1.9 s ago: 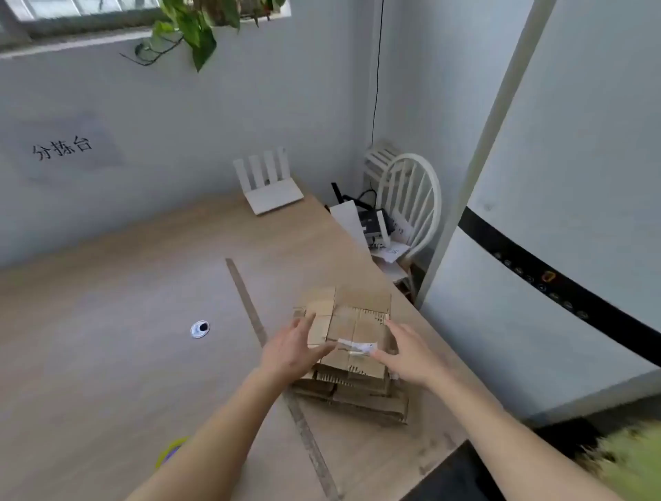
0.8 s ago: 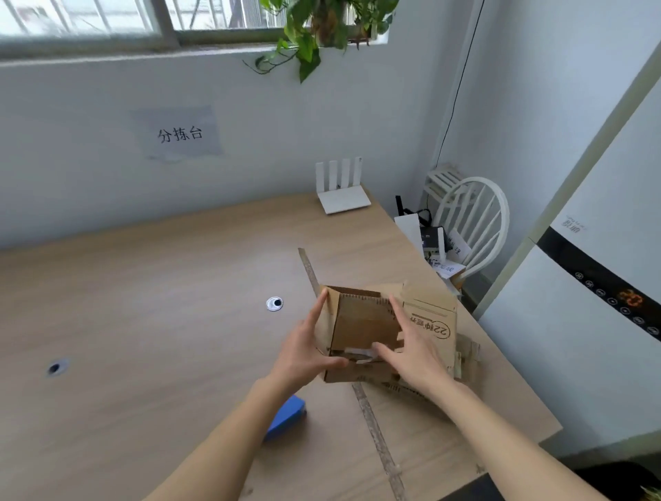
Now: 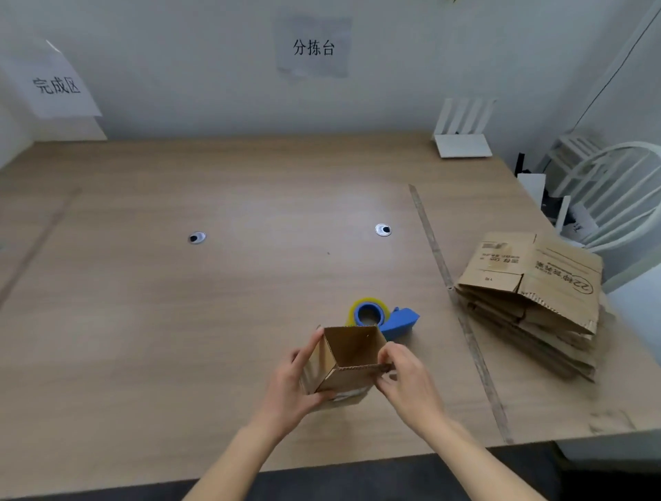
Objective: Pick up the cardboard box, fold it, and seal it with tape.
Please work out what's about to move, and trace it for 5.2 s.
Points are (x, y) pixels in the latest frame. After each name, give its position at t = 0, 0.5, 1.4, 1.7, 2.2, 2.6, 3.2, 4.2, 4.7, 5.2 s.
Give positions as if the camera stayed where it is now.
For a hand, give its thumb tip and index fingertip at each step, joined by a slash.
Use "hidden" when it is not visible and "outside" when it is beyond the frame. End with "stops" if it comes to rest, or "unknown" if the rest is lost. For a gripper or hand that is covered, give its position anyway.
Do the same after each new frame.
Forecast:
small brown cardboard box: (347, 365) (334, 365) (320, 362) (319, 364) (320, 365) (326, 369) (359, 363) (362, 360) (358, 360) (366, 365)
blue tape dispenser with yellowish tape roll: (383, 319) (383, 319) (383, 319) (383, 319) (383, 319) (383, 319) (383, 319) (368, 318) (324, 322) (327, 350)
left hand: (339, 393)/(320, 330) (317, 383)/(303, 336) (295, 382)/(294, 354) (301, 388)/(301, 353) (308, 378)/(289, 338) (312, 376)/(302, 350) (349, 371)/(343, 345) (357, 330)/(371, 305) (330, 332)/(329, 309) (346, 335)/(341, 330)
right hand: (373, 375)/(378, 367) (354, 391)/(361, 380) (334, 372)/(348, 329) (331, 385)/(343, 328) (339, 375)/(342, 329) (340, 375)/(340, 349) (370, 365)/(371, 343) (373, 365)/(376, 340) (369, 364)/(372, 342) (372, 364)/(370, 341)

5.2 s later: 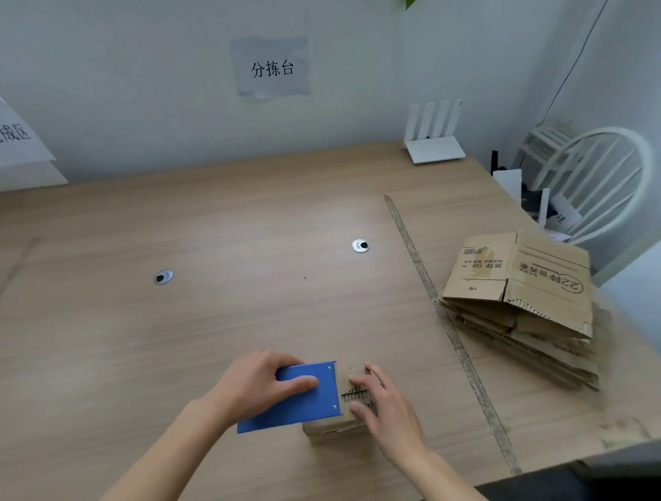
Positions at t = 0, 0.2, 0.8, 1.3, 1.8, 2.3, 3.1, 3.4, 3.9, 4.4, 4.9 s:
small brown cardboard box: (346, 405) (349, 408) (356, 423) (356, 423) (356, 423) (356, 423) (354, 427) (360, 421) (333, 412) (327, 414) (325, 418)
blue tape dispenser with yellowish tape roll: (294, 398) (311, 396) (315, 399) (317, 403) (328, 403) (335, 405) (336, 404) (323, 409) (249, 418) (226, 420) (249, 432)
left hand: (313, 378)/(311, 370) (328, 371)/(318, 376) (336, 377)/(325, 375) (336, 383)/(327, 383) (341, 378)/(330, 373) (351, 380)/(338, 374) (353, 383)/(338, 373) (344, 389)/(327, 380) (272, 396)/(259, 396) (248, 400)/(238, 393) (270, 411)/(244, 408)
right hand: (353, 403)/(349, 376) (354, 406)/(350, 381) (364, 390)/(353, 381) (353, 393)/(345, 395) (379, 385)/(377, 392) (385, 400)/(386, 412) (366, 396)/(375, 400) (365, 395)/(374, 393) (358, 399)/(368, 395) (355, 398)/(364, 395) (353, 399)/(361, 395)

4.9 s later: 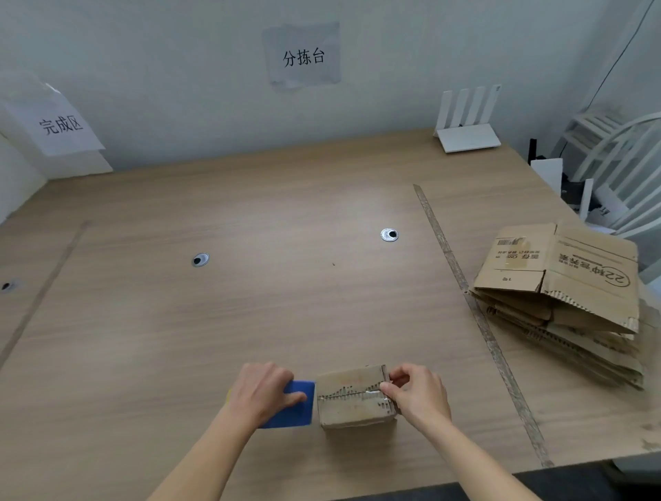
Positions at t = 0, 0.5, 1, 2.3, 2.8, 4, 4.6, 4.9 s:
small brown cardboard box: (355, 397) (355, 399) (357, 396) (350, 372) (350, 372) (350, 372) (349, 366) (346, 368)
blue tape dispenser with yellowish tape roll: (283, 405) (259, 398) (255, 407) (260, 401) (266, 388) (298, 400) (300, 401) (282, 411)
left hand: (303, 387)/(278, 383) (276, 408)/(263, 372) (329, 387)/(327, 408) (283, 403)/(272, 370) (284, 396)/(279, 361) (323, 389)/(306, 371) (325, 391)/(313, 369) (306, 399)/(296, 377)
right hand: (383, 381)/(390, 378) (381, 381)/(389, 379) (382, 383)/(390, 367) (359, 384)/(358, 350) (296, 371)/(293, 366) (387, 389)/(387, 395) (342, 388)/(357, 356) (338, 386)/(353, 353)

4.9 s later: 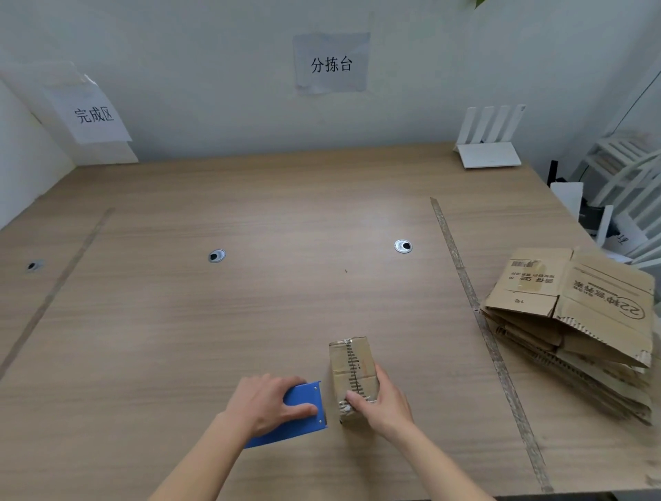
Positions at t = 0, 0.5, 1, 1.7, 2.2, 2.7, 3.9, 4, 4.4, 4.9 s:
small brown cardboard box: (353, 376) (352, 377) (360, 386) (376, 378) stops
blue tape dispenser with yellowish tape roll: (291, 413) (294, 401) (272, 410) (268, 419) (270, 416) (315, 404) (371, 402) (361, 414) (320, 421) (326, 414)
left hand: (315, 404)/(305, 381) (308, 389)/(293, 371) (304, 416)/(287, 372) (377, 419)/(374, 372) (313, 422)/(285, 378) (321, 412)/(321, 382) (385, 391)/(378, 356) (381, 399)/(369, 369) (346, 409)/(335, 382) (345, 404)/(330, 387)
right hand: (345, 394)/(361, 362) (347, 392)/(374, 353) (377, 427)/(369, 356) (384, 404)/(383, 362) (388, 398)/(388, 361) (352, 390)/(332, 373) (402, 375)/(396, 375) (406, 389)/(403, 390) (433, 397)/(430, 400) (409, 402)/(408, 404)

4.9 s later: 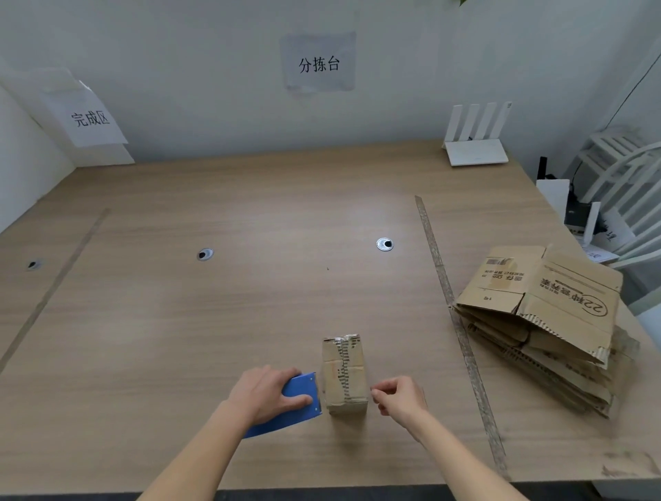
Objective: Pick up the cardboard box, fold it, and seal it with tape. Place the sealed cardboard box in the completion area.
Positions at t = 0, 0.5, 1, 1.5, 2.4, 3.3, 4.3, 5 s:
small brown cardboard box: (344, 374) (344, 367) (345, 367) (345, 369) (342, 376) (365, 201) outside outside
blue tape dispenser with yellowish tape roll: (287, 404) (298, 401) (289, 406) (293, 395) (259, 399) stops
left hand: (308, 395)/(298, 379) (321, 393)/(310, 378) (310, 399)/(303, 378) (307, 390)/(296, 367) (339, 374)/(334, 361) (347, 207)/(334, 196) outside outside
right hand: (373, 395)/(371, 396) (326, 390)/(365, 349) (329, 396)/(371, 346) (328, 400)/(376, 351) (349, 374)/(356, 351) (375, 222)/(394, 199) outside outside

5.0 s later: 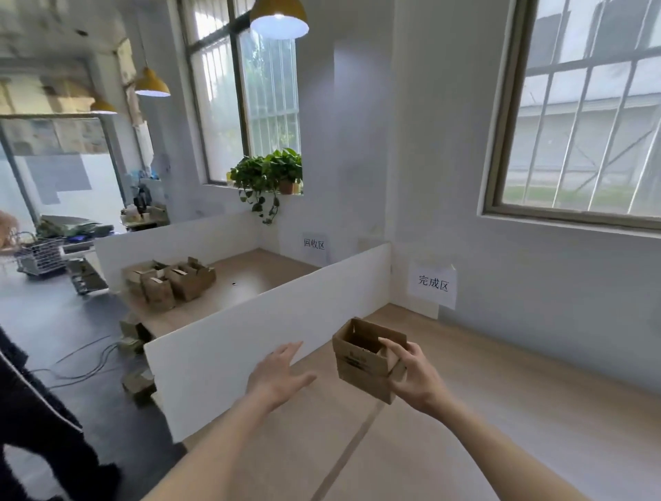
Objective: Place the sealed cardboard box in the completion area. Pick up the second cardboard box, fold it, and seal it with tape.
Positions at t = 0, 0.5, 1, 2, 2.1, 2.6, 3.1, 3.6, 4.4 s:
small brown cardboard box: (369, 358) (352, 315) (354, 299) (370, 324) (370, 325) (368, 325) (368, 325) (368, 325) hidden
left hand: (316, 370)/(300, 338) (312, 319)/(306, 300) (326, 306)/(330, 289) (359, 327)/(361, 313) (361, 328)/(363, 315) (360, 313)/(364, 300) (365, 263)/(371, 244) (443, 277)/(458, 235) unknown
right hand: (380, 381)/(380, 340) (359, 328)/(361, 304) (359, 315)/(363, 294) (375, 337)/(375, 320) (376, 337)/(376, 320) (376, 318)/(383, 303) (374, 268)/(391, 250) (466, 291)/(511, 254) unknown

